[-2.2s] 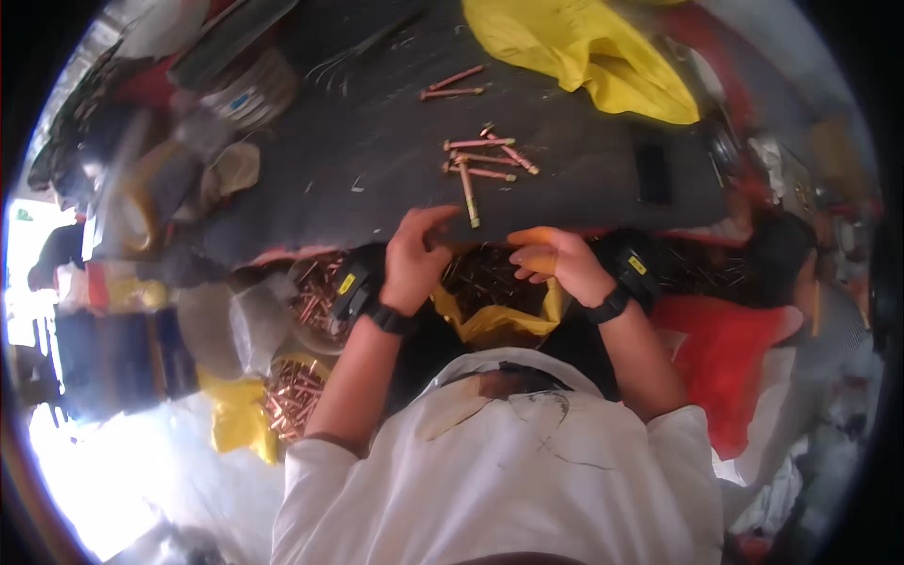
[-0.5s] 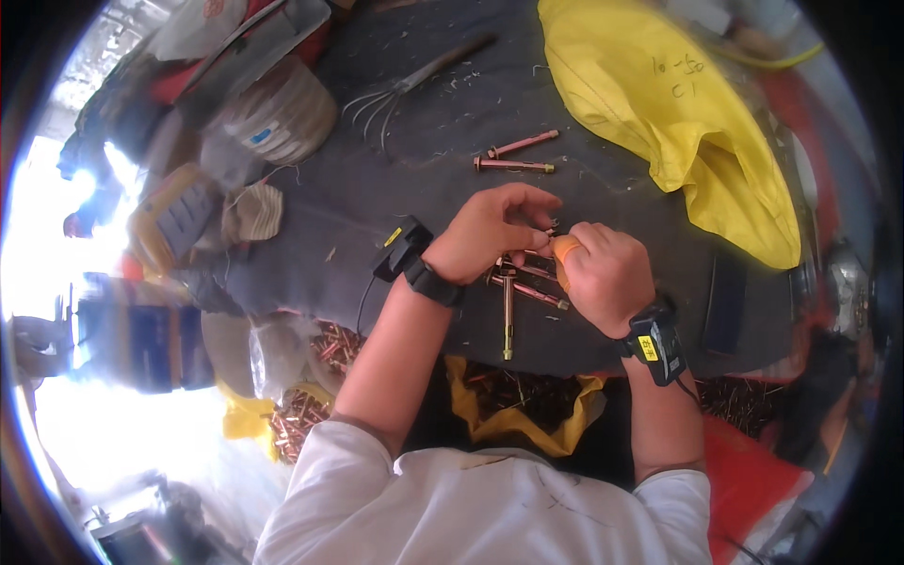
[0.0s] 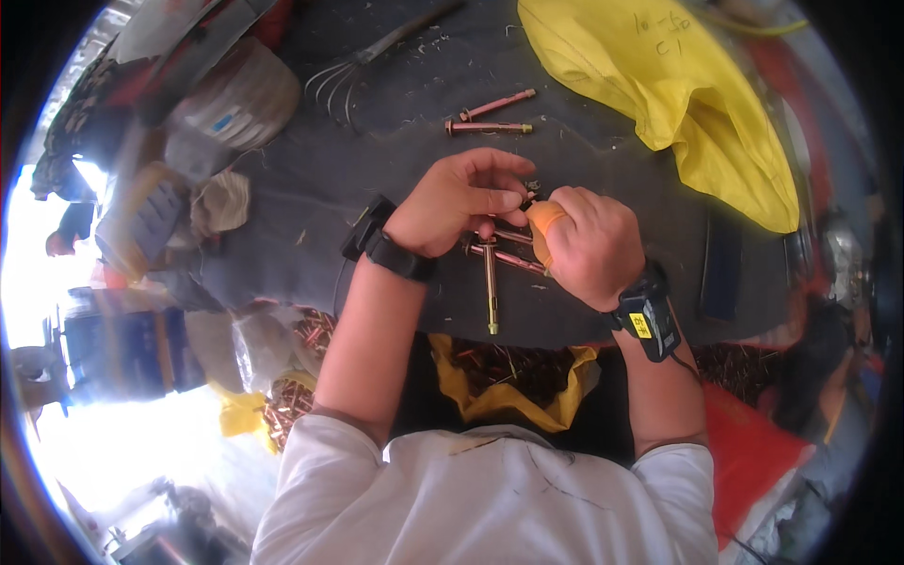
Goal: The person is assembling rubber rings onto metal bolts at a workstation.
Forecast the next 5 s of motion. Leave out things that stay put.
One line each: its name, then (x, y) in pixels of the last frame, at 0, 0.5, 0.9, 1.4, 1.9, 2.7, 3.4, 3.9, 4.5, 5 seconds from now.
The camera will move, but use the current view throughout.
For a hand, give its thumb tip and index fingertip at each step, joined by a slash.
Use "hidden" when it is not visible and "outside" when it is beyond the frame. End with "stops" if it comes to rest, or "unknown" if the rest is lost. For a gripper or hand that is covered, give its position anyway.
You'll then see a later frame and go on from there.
copper-coloured expansion bolt: (518, 218) (518, 218) (518, 218) (527, 159) (527, 169) (540, 171) (535, 175) (531, 168) (532, 168) (538, 170)
left hand: (516, 201)/(526, 169) (496, 192)/(500, 143) (463, 164)/(465, 140) (479, 149)/(481, 150) (480, 147)/(480, 162) (497, 157)/(498, 173) (497, 158)/(497, 174) (488, 154)/(490, 169) stops
right hand: (545, 230)/(556, 229) (562, 192)/(573, 191) (539, 222)/(540, 211) (552, 171)/(563, 163) (550, 175)/(564, 161) (567, 184)/(572, 173) (571, 182)/(572, 155) (572, 173)/(576, 156) (568, 171)/(571, 162) (567, 179)/(569, 164)

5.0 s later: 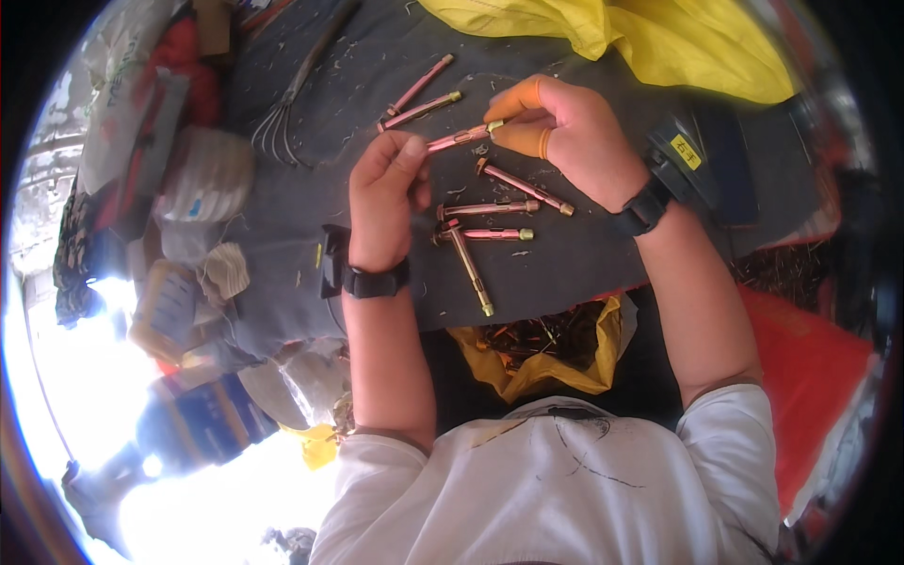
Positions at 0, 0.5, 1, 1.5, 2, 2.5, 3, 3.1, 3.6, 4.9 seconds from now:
copper-coloured expansion bolt: (460, 137) (475, 137) (494, 120) (498, 122) (497, 127) (470, 144) (460, 150) (461, 144) (456, 152) (439, 180)
copper-coloured expansion bolt: (525, 186) (525, 186) (525, 186) (525, 186) (525, 186) (525, 186) (525, 186) (525, 186) (525, 186) (430, 133)
left hand: (415, 141)/(426, 151) (446, 134)/(452, 146) (469, 118)/(464, 128) (475, 128)/(466, 130) (483, 136)/(469, 135) (460, 147)/(456, 151) (445, 152)/(447, 154) (436, 149)/(438, 153) (425, 156)/(427, 160) (385, 137)/(398, 145)
right hand: (499, 131)/(500, 115) (526, 135)/(513, 111) (549, 106)/(542, 93) (553, 101)/(549, 96) (552, 104)/(545, 104) (513, 141)/(506, 123) (507, 135)/(510, 129) (507, 133)/(508, 125) (511, 152)/(518, 141) (462, 133)/(472, 111)

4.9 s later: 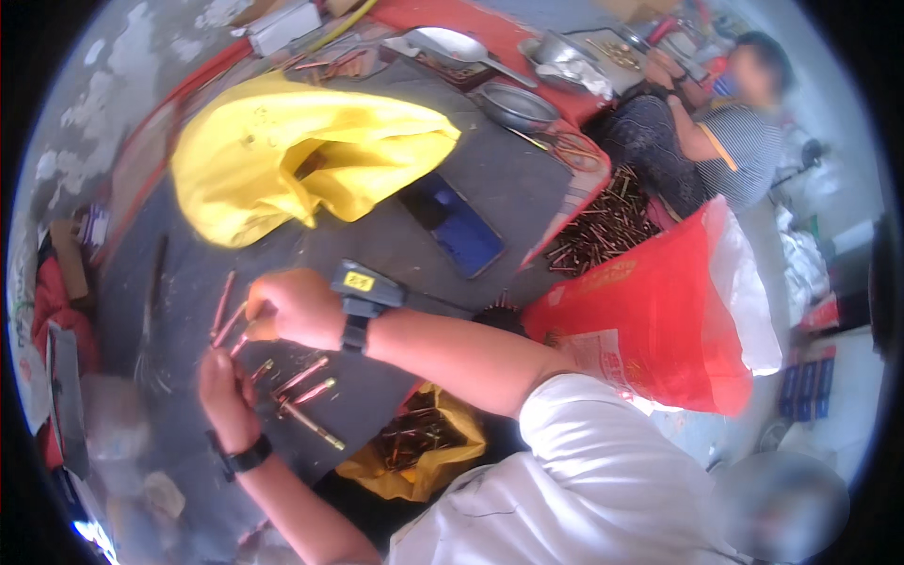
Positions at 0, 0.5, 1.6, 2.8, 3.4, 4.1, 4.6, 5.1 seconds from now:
copper-coloured expansion bolt: (240, 342) (240, 345) (241, 342) (245, 344) (244, 346) (259, 354) (257, 371) (257, 371)
left hand: (218, 355)/(229, 356) (216, 354)/(227, 359) (214, 357)/(225, 361) (217, 357)/(228, 362) (216, 358)/(225, 362) (225, 357)/(233, 356) (226, 356)/(213, 344) (227, 345)/(220, 342)
right hand: (256, 335)/(256, 315) (258, 335)/(266, 318) (258, 341)/(260, 318) (263, 341)/(266, 323) (260, 346)/(262, 325) (268, 330)/(288, 316) (294, 327)/(291, 308) (295, 324)/(291, 307)

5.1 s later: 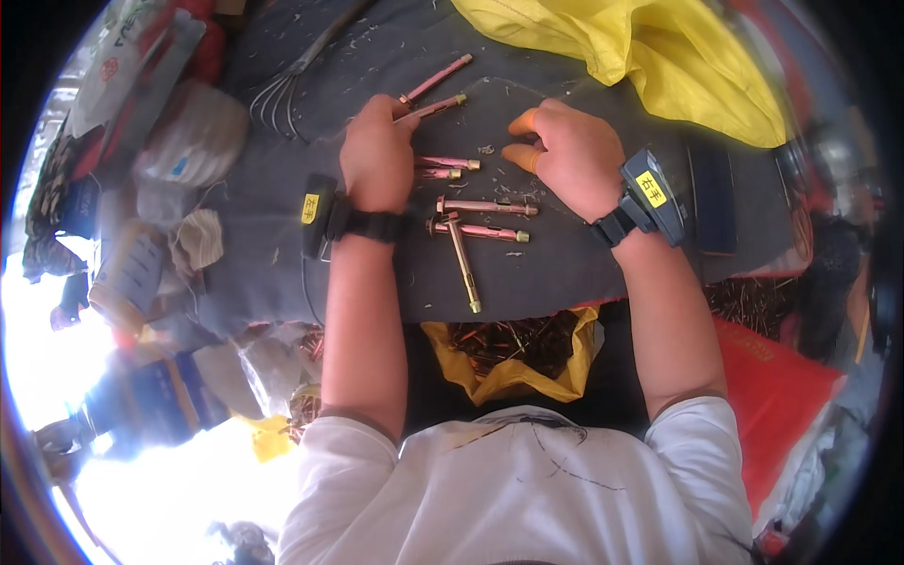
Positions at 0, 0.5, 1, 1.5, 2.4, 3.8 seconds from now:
copper-coloured expansion bolt: (429, 109) (418, 93) (428, 102) (455, 102) (489, 123) (474, 131)
left hand: (410, 119)/(403, 111) (398, 107)/(403, 98) (411, 105)/(410, 96) (433, 109)/(441, 101) (463, 119)/(474, 118) (442, 135)/(454, 134)
right hand: (518, 151)/(524, 131) (503, 150)/(490, 127) (530, 134)/(535, 130) (547, 103)/(545, 93) (535, 120)/(527, 109) (511, 140)/(512, 119)

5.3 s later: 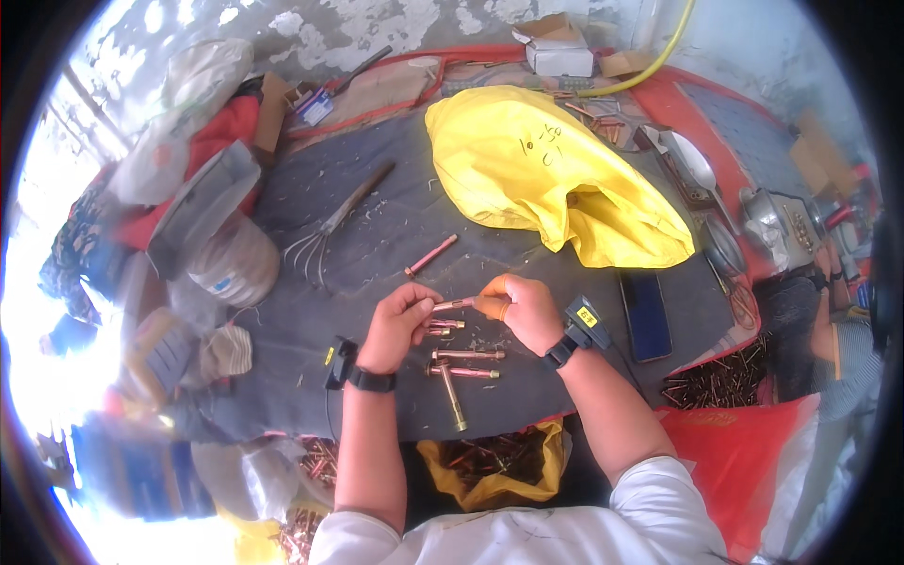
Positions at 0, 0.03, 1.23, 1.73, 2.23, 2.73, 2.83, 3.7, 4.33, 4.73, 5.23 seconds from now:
copper-coloured expansion bolt: (453, 304) (452, 305) (406, 319) (406, 319) (406, 319) (406, 319) (406, 319) (406, 319) (406, 319) (406, 319) hidden
large yellow sack with handwriting: (551, 177) (551, 177) (528, 151) (524, 166) (486, 194) (458, 205) (463, 215) (464, 189) (461, 203) (461, 203) (439, 213)
left hand: (430, 301)/(438, 302) (429, 302)/(438, 302) (449, 302)/(438, 284) (398, 357)/(373, 331) (368, 355)/(350, 337) (366, 354)/(350, 339) (364, 354)/(348, 340) (360, 353)/(348, 340) (356, 356)/(346, 343) (379, 329)/(369, 311) (411, 204)/(405, 193)
right hand: (478, 305)/(484, 299) (477, 306)/(483, 301) (603, 176)/(619, 178) (580, 142)/(589, 146) (548, 169)/(582, 186) (489, 164)/(522, 182) (480, 211)/(526, 209) (399, 91)/(409, 72) (561, 240)/(572, 220) (556, 293)/(579, 263) (546, 309)/(571, 275)

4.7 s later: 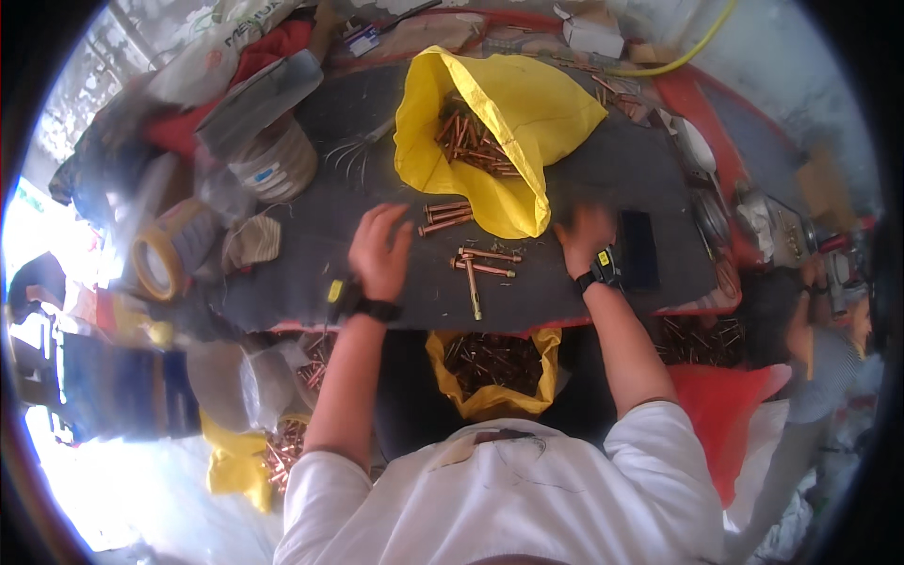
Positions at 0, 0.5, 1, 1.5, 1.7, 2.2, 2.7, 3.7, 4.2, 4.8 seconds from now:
large yellow sack with handwriting: (492, 134) (465, 146) (454, 156) (450, 159) (447, 160) (448, 155) (449, 157) (493, 152) (493, 159) (500, 160)
handful of copper-coloured bolts: hidden hidden hidden hidden hidden hidden hidden (450, 203) (423, 187) (487, 215)
left hand: (410, 225)/(404, 208) (441, 134)/(437, 125) (452, 136)/(449, 126) (457, 137)/(454, 127) (459, 136)/(457, 127) (466, 137)/(465, 128) (469, 139)/(469, 130) (467, 151)/(464, 142) (441, 171)/(426, 157) (470, 115)/(464, 102)
right hand: (562, 227)/(585, 204) (553, 237)/(578, 212) (551, 236)/(576, 211) (547, 238)/(573, 214) (548, 237)/(574, 211) (546, 234)/(571, 207) (541, 234)/(564, 210) (546, 223)/(567, 199) (550, 221)/(569, 198) (560, 218)/(570, 199)

